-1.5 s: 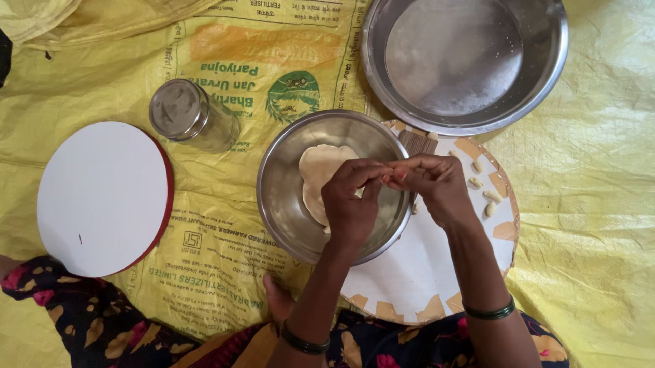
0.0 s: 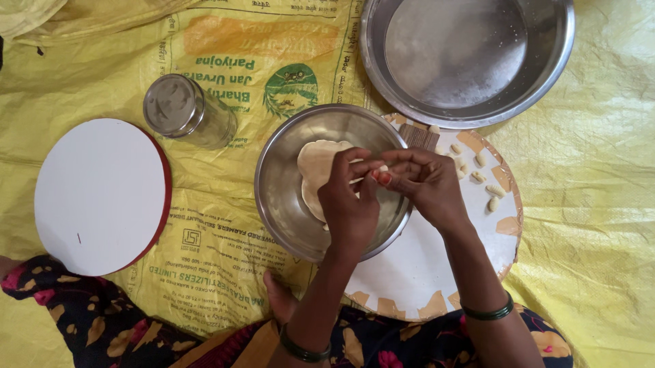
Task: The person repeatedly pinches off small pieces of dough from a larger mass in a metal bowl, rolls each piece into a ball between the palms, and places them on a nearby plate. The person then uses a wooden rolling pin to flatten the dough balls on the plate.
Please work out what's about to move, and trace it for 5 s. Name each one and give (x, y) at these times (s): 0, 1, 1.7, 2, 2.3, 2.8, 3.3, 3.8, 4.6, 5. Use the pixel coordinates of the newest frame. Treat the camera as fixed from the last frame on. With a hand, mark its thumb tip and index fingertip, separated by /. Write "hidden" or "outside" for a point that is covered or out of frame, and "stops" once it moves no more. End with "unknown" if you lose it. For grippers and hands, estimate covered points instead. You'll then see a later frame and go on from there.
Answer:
small dough ball: (383, 170) (388, 167) hidden hidden hidden hidden (362, 182) hidden hidden hidden
left hand: (374, 175)/(367, 154) (384, 172)/(368, 152) (293, 144)/(348, 105) (298, 142)/(354, 106) (297, 141)/(351, 105) (316, 137)/(374, 107) (304, 140)/(362, 103) (304, 142)/(361, 105) (313, 140)/(368, 110) (302, 142)/(357, 108)
right hand: (385, 176)/(383, 158) (388, 172)/(384, 162) (381, 227)/(353, 186) (375, 223)/(353, 190) (381, 221)/(349, 188) (378, 223)/(357, 182) (379, 210)/(368, 171) (384, 215)/(363, 188) (378, 224)/(350, 180) (384, 212)/(356, 178)

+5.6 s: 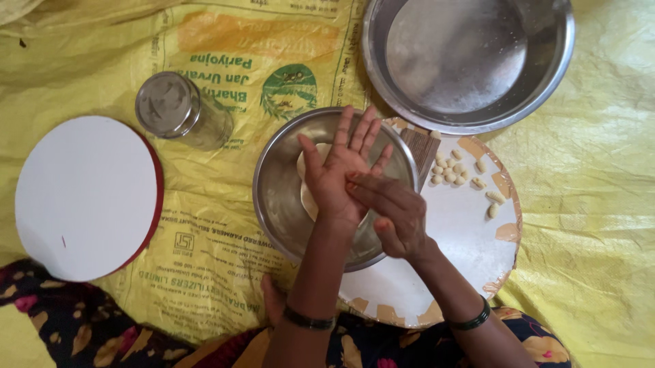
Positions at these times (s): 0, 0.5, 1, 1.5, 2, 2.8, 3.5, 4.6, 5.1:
small dough ball: (351, 182) (380, 174) (462, 164) hidden hidden hidden hidden hidden hidden
left hand: (299, 141)/(355, 107) (326, 138)/(358, 120) (378, 216)/(368, 162) (372, 210)/(360, 147) (366, 207)/(363, 150) (370, 204)/(371, 160) (371, 206)/(370, 159) (378, 192)/(369, 159) (366, 172)/(363, 148)
right hand: (376, 216)/(347, 183) (401, 190)/(389, 172) (471, 162)/(457, 153) (368, 196)/(364, 176) (373, 187)/(366, 176) (370, 198)/(366, 178) (375, 189)/(363, 175) (392, 170)/(388, 160) (390, 169)/(383, 158)

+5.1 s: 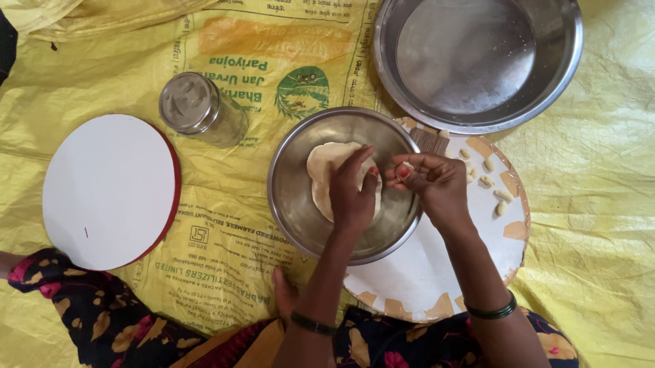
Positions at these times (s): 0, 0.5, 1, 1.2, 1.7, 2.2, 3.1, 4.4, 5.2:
left hand: (376, 170)/(374, 146) (396, 174)/(393, 155) (389, 171)/(390, 157) (389, 181)/(402, 159) (394, 176)/(396, 164) (389, 165)/(385, 158) (390, 174)/(395, 178) (364, 176)/(363, 174) (313, 129)/(374, 96)
right hand: (400, 167)/(394, 156) (406, 170)/(402, 153) (404, 171)/(395, 156) (401, 172)/(398, 161) (403, 172)/(400, 161) (398, 175)/(397, 158) (402, 180)/(400, 168) (420, 163)/(414, 159) (386, 204)/(368, 173)

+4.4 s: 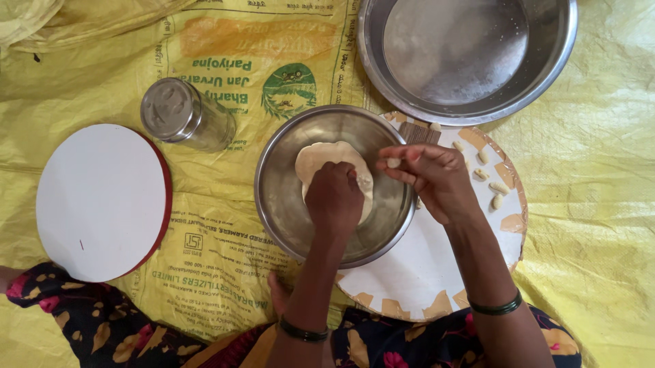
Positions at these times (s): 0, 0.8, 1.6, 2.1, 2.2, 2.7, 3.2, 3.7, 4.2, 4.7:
small dough ball: (393, 163) hidden (350, 175) (348, 184) (352, 175) (355, 176) (358, 176) (361, 177) (360, 185) (456, 152)
left hand: (353, 175)/(353, 173) (292, 131)/(356, 93) (292, 135)/(355, 98) (289, 136)/(354, 97) (294, 135)/(357, 99) (301, 134)/(365, 100) (307, 132)/(372, 99) (299, 135)/(365, 100) (303, 137)/(355, 109) (418, 228)/(397, 179)
right hand: (408, 160)/(401, 156) (370, 206)/(353, 174) (373, 206)/(355, 168) (375, 214)/(352, 180) (371, 209)/(360, 170) (388, 212)/(360, 180) (384, 215)/(362, 174) (378, 208)/(364, 170) (367, 191)/(361, 181) (462, 158)/(461, 150)

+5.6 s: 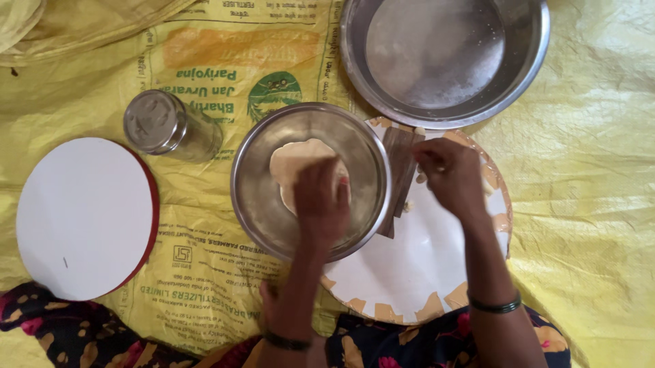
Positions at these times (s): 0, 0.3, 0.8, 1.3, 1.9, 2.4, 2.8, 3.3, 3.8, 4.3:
small steel mixing bowl: (311, 183) (310, 183) (344, 198) (335, 188) stops
large dough mass: (309, 179) (311, 181) (337, 194) (335, 184) stops
left hand: (348, 179)/(338, 154) (324, 171)/(312, 140) (370, 212)/(339, 154) (363, 198)/(328, 146) (364, 196)/(328, 145) (357, 203)/(348, 152) (364, 192)/(353, 155) (365, 188)/(351, 153) (365, 184)/(359, 162) (366, 184)/(350, 163)
right hand: (415, 156)/(412, 148) (359, 184)/(353, 173) (359, 186)/(354, 176) (429, 200)/(425, 193) (396, 181)/(405, 175) (355, 182)/(352, 170) (365, 178)/(356, 166) (367, 190)/(354, 169) (370, 179)/(364, 167) (383, 159)/(377, 151)

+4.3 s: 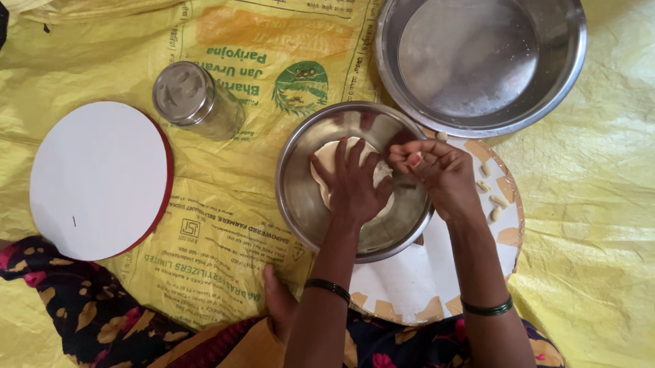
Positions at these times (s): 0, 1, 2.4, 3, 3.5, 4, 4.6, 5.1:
small dough ball: (416, 157) (396, 153) (398, 165) (401, 158) (395, 160) (396, 162) (397, 171) (398, 173)
left hand: (389, 180)/(376, 158) (389, 182)/(371, 151) (391, 179)/(375, 153) (390, 181)/(374, 150) (393, 177)/(374, 152) (380, 163)/(384, 162) (385, 168)/(390, 175) (381, 170)/(386, 177)
right hand: (413, 156)/(407, 148) (409, 157)/(394, 145) (398, 167)/(391, 156) (397, 164)/(392, 148) (399, 160)/(391, 148) (396, 168)/(395, 153) (390, 182)/(388, 164) (394, 177)/(393, 168)

